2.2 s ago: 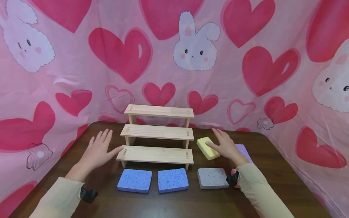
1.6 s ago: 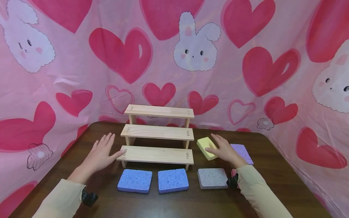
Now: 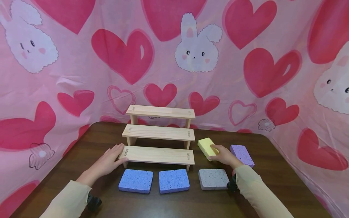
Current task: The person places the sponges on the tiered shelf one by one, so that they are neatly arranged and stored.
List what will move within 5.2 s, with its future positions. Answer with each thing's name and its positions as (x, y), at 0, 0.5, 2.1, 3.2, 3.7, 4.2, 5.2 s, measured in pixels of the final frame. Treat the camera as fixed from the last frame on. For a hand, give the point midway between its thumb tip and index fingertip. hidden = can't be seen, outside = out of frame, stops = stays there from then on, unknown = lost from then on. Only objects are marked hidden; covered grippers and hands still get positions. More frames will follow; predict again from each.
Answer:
yellow sponge: (209, 149) (209, 149) (221, 126) (198, 112) (185, 113) (173, 114) (159, 111)
right hand: (211, 154) (211, 154) (226, 130) (203, 115) (189, 116) (177, 117) (162, 114)

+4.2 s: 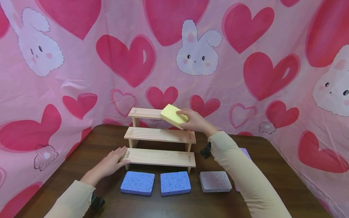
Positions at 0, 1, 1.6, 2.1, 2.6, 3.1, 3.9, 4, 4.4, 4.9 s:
yellow sponge: (174, 116) (160, 114) (152, 115) (152, 112) stops
right hand: (178, 119) (163, 116) (156, 117) (156, 115) (158, 113) (158, 113) (160, 113) (162, 113) (170, 113) (182, 119)

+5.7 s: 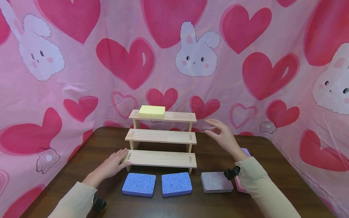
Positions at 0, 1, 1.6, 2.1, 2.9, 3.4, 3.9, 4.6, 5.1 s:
purple sponge: (246, 153) (246, 153) (246, 153) (246, 153) (243, 159) (243, 159) (242, 157) (236, 149) (230, 141)
right hand: (205, 127) (230, 137) (240, 148) (243, 157) (245, 163) (245, 163) (245, 162) (240, 155) (234, 146)

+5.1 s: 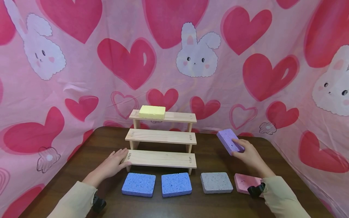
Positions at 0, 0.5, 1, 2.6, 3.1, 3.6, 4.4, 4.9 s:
purple sponge: (230, 142) (220, 130) (208, 122) (184, 117) (181, 117) (181, 115) stops
right hand: (234, 147) (223, 135) (211, 128) (188, 121) (186, 121) (187, 119) stops

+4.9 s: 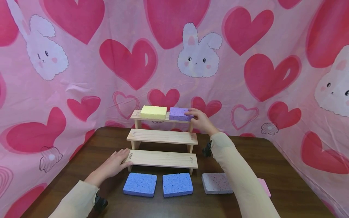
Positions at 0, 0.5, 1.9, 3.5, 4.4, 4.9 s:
pink sponge: (264, 187) (264, 187) (264, 187) (264, 187) (264, 187) (256, 188)
right hand: (188, 117) (191, 115) (213, 133) (242, 164) (253, 182) (253, 186)

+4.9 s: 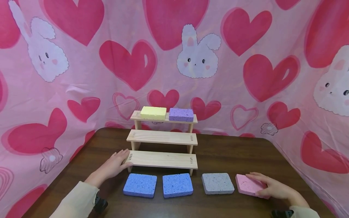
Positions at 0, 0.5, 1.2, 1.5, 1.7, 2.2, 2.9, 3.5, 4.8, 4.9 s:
pink sponge: (252, 186) (252, 184) (248, 172) (246, 166) (243, 163) (236, 156) (227, 152) (217, 149) (191, 142) (188, 142)
right hand: (252, 186) (253, 184) (250, 172) (248, 167) (245, 164) (239, 157) (229, 153) (219, 151) (191, 144) (188, 144)

